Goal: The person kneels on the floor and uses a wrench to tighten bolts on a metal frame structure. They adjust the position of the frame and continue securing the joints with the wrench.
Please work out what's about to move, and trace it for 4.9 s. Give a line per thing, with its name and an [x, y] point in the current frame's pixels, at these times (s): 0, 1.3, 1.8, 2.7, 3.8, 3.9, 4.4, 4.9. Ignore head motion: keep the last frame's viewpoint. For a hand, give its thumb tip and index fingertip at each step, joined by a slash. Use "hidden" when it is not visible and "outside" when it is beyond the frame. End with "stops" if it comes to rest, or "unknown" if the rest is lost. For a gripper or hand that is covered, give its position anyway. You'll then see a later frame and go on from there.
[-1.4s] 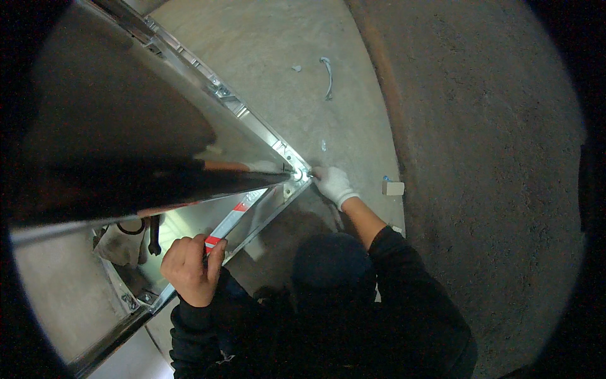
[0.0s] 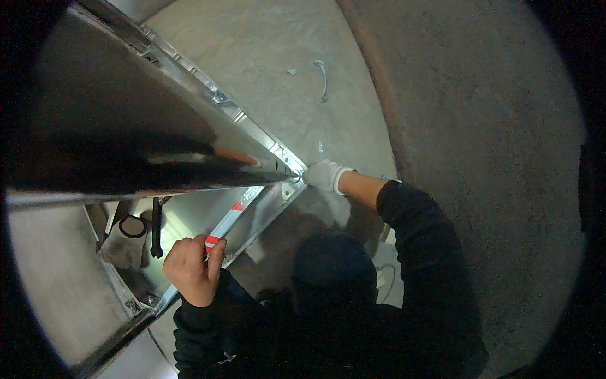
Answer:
small metal wrench: hidden [313, 173] [313, 173] [292, 88] [315, 177] [315, 177] [311, 174] hidden
right hand: [314, 181]/[315, 180] [317, 174]/[319, 177] [316, 177]/[319, 178] [303, 96]/[303, 93] [316, 180]/[317, 175] [316, 180]/[317, 177] [311, 177]/[314, 176] [314, 174]/[313, 176]

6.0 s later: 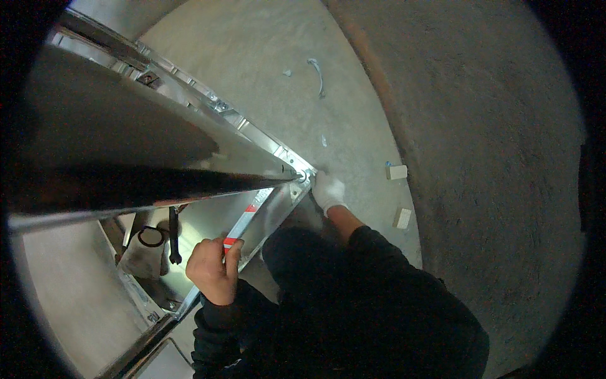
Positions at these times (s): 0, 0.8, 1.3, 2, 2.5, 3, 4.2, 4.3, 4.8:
small metal wrench: [313, 177] [312, 179] [322, 170] [291, 163] [288, 163] [293, 155] [290, 158] [291, 158] [287, 164]
left hand: [236, 243]/[223, 243] [231, 249]/[220, 250] [220, 266]/[205, 259] [213, 298]/[202, 280] [221, 269]/[211, 270] [222, 270]/[214, 267] [223, 265]/[210, 264] [224, 262]/[210, 261] [216, 275]/[209, 264]
right hand: [315, 178]/[320, 179] [312, 185]/[317, 184] [319, 172]/[322, 171] [294, 163]/[291, 162] [291, 163]/[292, 162] [293, 157]/[288, 155] [289, 162]/[287, 158] [289, 163]/[287, 159] [289, 165]/[289, 164]

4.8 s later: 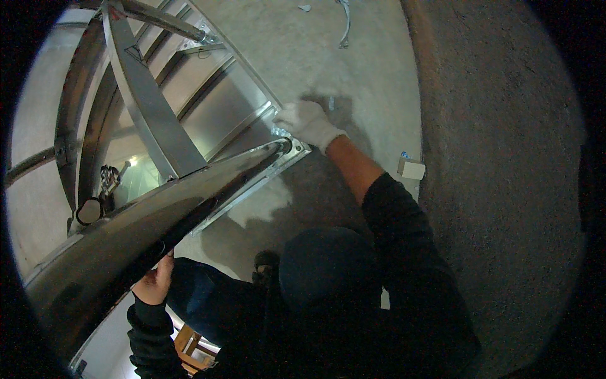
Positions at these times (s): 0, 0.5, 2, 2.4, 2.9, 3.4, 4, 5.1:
small metal wrench: [277, 121] hidden [296, 121] [297, 123] [287, 105] hidden hidden [285, 110]
left hand: [159, 255]/[152, 243] [166, 248]/[155, 243] [278, 133]/[278, 125] [281, 131]/[280, 123] [278, 126]/[277, 119] [256, 140]/[257, 134] [262, 153]/[254, 144] [273, 141]/[270, 137]
right hand: [279, 124]/[279, 122] [282, 124]/[283, 120] [280, 121]/[293, 125] [278, 120]/[295, 127] [273, 120]/[281, 116] [261, 144]/[259, 140] [257, 140]/[257, 137] [273, 115]/[285, 116]

